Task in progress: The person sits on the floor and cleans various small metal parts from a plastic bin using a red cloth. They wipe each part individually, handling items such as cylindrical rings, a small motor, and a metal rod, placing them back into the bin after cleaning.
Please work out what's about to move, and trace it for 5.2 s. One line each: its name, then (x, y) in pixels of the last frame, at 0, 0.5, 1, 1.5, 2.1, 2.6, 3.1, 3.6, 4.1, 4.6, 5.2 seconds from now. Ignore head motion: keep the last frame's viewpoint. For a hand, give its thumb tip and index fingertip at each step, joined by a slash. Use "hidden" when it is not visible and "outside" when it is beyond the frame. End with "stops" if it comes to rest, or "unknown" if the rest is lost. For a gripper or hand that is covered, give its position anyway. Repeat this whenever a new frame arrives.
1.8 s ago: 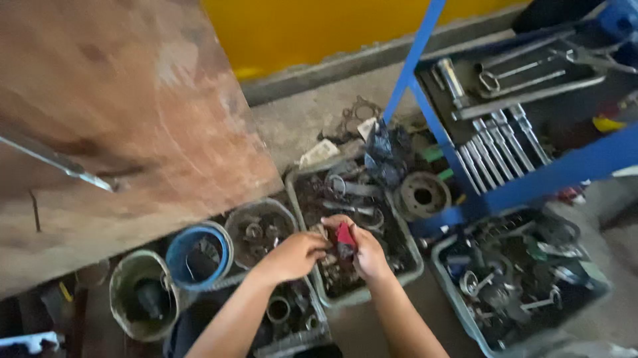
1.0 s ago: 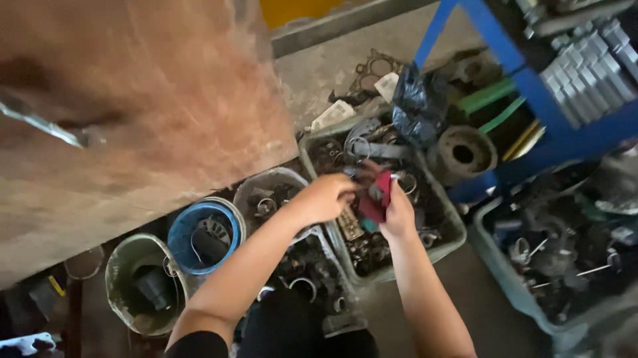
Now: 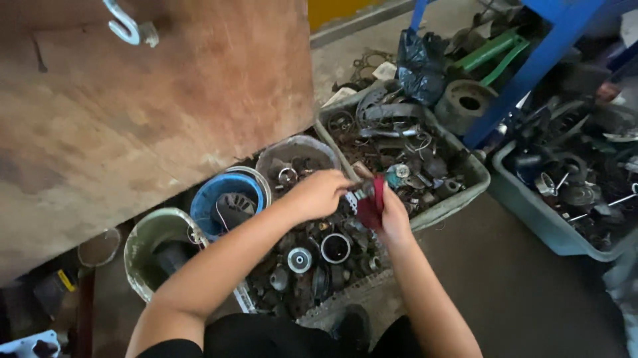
red cloth: (371, 207) (368, 224) (364, 225) (341, 240) (317, 249) (322, 250) (331, 249) (321, 239) (319, 225) (301, 231) (330, 222)
dark metal rod with round head: (363, 188) (364, 200) (355, 205) (332, 229) (315, 235) (319, 235) (318, 232) (305, 229) (303, 225) (297, 230) (337, 231)
left hand: (343, 193)/(354, 188) (341, 202)/(351, 196) (330, 209)/(341, 203) (305, 235)/(314, 233) (290, 247)/(301, 236) (295, 242)/(304, 235) (296, 241)/(303, 234) (296, 231)/(299, 222) (300, 235)/(301, 219) (299, 239)/(288, 222) (306, 245)/(300, 215)
right hand: (385, 183)/(365, 178) (379, 200)/(364, 193) (379, 200)/(359, 191) (341, 213)/(324, 211) (324, 219)/(308, 212) (332, 217)/(312, 217) (345, 221)/(326, 222) (331, 234)/(323, 228) (336, 229)/(320, 230) (314, 228)/(307, 230) (344, 222)/(343, 228)

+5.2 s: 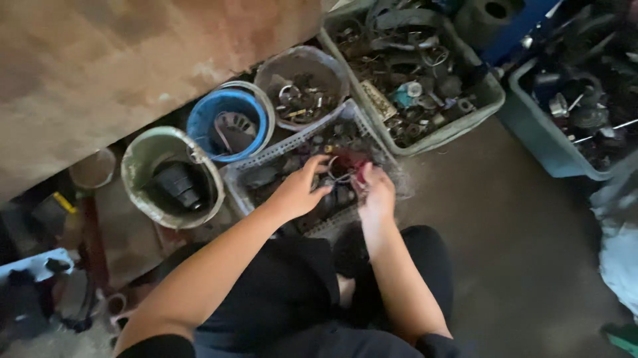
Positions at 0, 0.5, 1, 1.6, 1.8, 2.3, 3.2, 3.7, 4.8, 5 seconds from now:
red cloth: (354, 164) (414, 133) (404, 128) (376, 170) (378, 167) (342, 180) (343, 198) (386, 174) (359, 188) (362, 188)
dark metal rod with round head: (361, 174) (428, 125) (407, 119) hidden hidden hidden hidden hidden hidden hidden
left hand: (329, 189)/(324, 156) (305, 196)/(303, 181) (297, 182)/(294, 170) (292, 185)/(287, 173) (306, 196)/(309, 183) (338, 188)/(338, 171) (326, 183)/(333, 164) (316, 207)/(318, 192) (314, 216)/(315, 204) (317, 211)/(318, 200)
right hand: (370, 164)/(367, 171) (422, 131)/(419, 132) (412, 123)/(411, 121) (399, 169)/(380, 160) (384, 171)/(384, 160) (346, 188)/(350, 181) (356, 189)/(345, 182) (382, 177)/(386, 170) (350, 198)/(359, 195) (357, 195)/(359, 190)

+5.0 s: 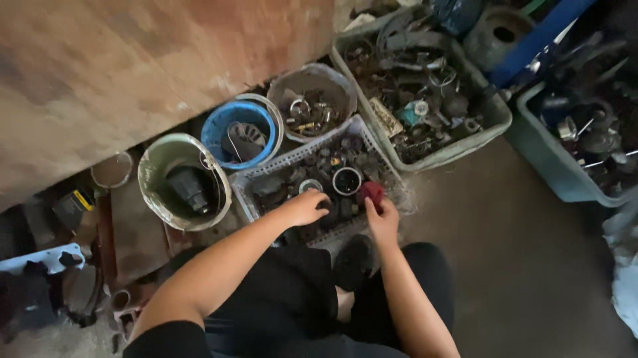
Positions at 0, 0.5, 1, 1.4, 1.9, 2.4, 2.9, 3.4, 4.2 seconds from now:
red cloth: (372, 193) (347, 186) (333, 197) (345, 193) (331, 213) (358, 189) (338, 209) (341, 196) (343, 208)
dark cylindrical metal bushing: (325, 206) (318, 174) (311, 177) (313, 181) (324, 197) (322, 183) (328, 196) (321, 189) (324, 191)
left hand: (327, 213)/(328, 203) (328, 180)/(326, 171) (323, 185)/(320, 165) (321, 181)/(321, 174) (319, 210)/(330, 187) (324, 192)/(322, 158) (323, 205)/(333, 178) (324, 197)/(323, 177) (328, 205)/(324, 177)
right hand: (366, 199)/(369, 194) (354, 191)/(350, 181) (349, 194)/(338, 182) (337, 198)/(334, 193) (352, 197)/(336, 191) (349, 202)/(349, 189) (340, 200)/(334, 198) (334, 202)/(335, 196) (343, 197)/(340, 192)

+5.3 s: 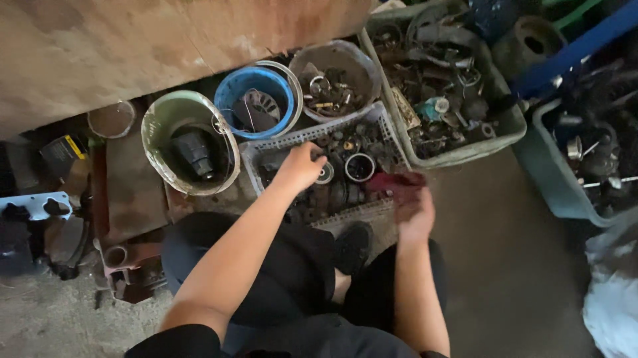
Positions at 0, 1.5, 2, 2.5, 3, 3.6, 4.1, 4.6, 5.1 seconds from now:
red cloth: (393, 182) (359, 183) (364, 185) (355, 180) (354, 188) stops
dark cylindrical metal bushing: (316, 154) (347, 170) (351, 173) (338, 172) (342, 175) (337, 177) (339, 168) stops
left hand: (325, 159)/(317, 154) (353, 183)/(350, 159) (360, 190)/(354, 164) (346, 178)/(348, 169) (348, 180)/(348, 170) (348, 185)/(351, 172) (348, 183)/(349, 161) (346, 189)/(351, 165) (350, 181)/(350, 160)
right hand: (422, 186)/(414, 173) (367, 182)/(368, 170) (378, 176)/(372, 171) (357, 190)/(358, 183) (362, 184)/(360, 190) (353, 192)/(356, 183) (358, 188)/(355, 185) (354, 190)/(354, 186) (362, 182)/(356, 186)

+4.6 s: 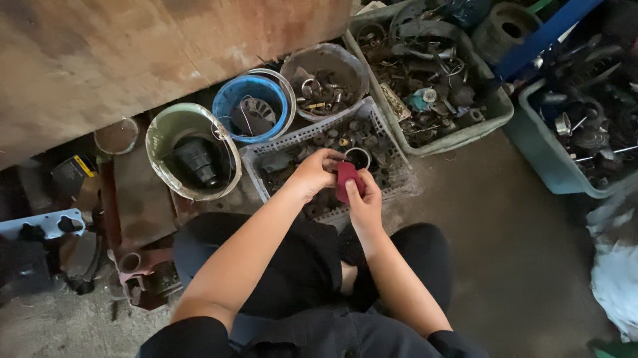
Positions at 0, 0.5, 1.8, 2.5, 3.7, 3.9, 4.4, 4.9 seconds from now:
red cloth: (347, 179) (350, 177) (364, 170) (362, 173) (351, 174) (348, 175) (356, 174) (353, 172)
left hand: (341, 181)/(344, 158) (343, 172)/(342, 152) (342, 176)/(340, 165) (340, 164)/(343, 160) (346, 169)/(350, 166) (345, 171)/(346, 168) (341, 171)/(349, 164) (347, 168)/(353, 154)
right hand: (348, 179)/(347, 176) (355, 172)/(350, 176) (371, 173)/(366, 161) (375, 173)/(367, 161) (355, 181)/(356, 167) (344, 187)/(349, 173) (355, 177)/(355, 173) (348, 182)/(350, 167)

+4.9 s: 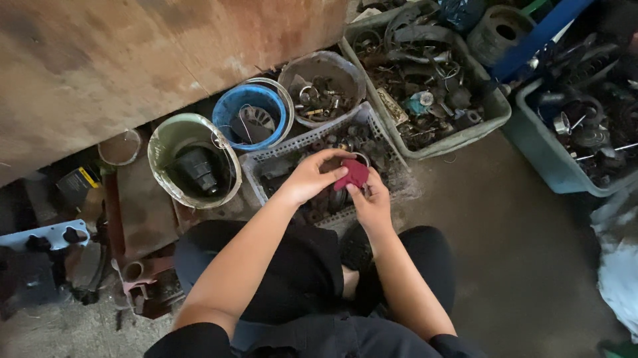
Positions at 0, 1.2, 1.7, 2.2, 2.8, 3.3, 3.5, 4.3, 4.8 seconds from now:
red cloth: (352, 174) (352, 176) (350, 175) (348, 172) (347, 170) (355, 169) (345, 167) (386, 169) (366, 171)
left hand: (347, 170)/(352, 156) (345, 167)/(350, 162) (344, 166)/(352, 165) (343, 165)/(348, 161) (340, 162)/(347, 159) (341, 163)/(348, 163) (335, 154)/(347, 161) (332, 161)/(334, 161) (340, 167)/(339, 163)
right hand: (348, 184)/(349, 169) (353, 176)/(352, 171) (346, 181)/(349, 173) (344, 182)/(346, 169) (344, 180)/(346, 166) (349, 177)/(350, 174) (347, 181)/(348, 164) (375, 181)/(381, 177) (369, 185)/(370, 165)

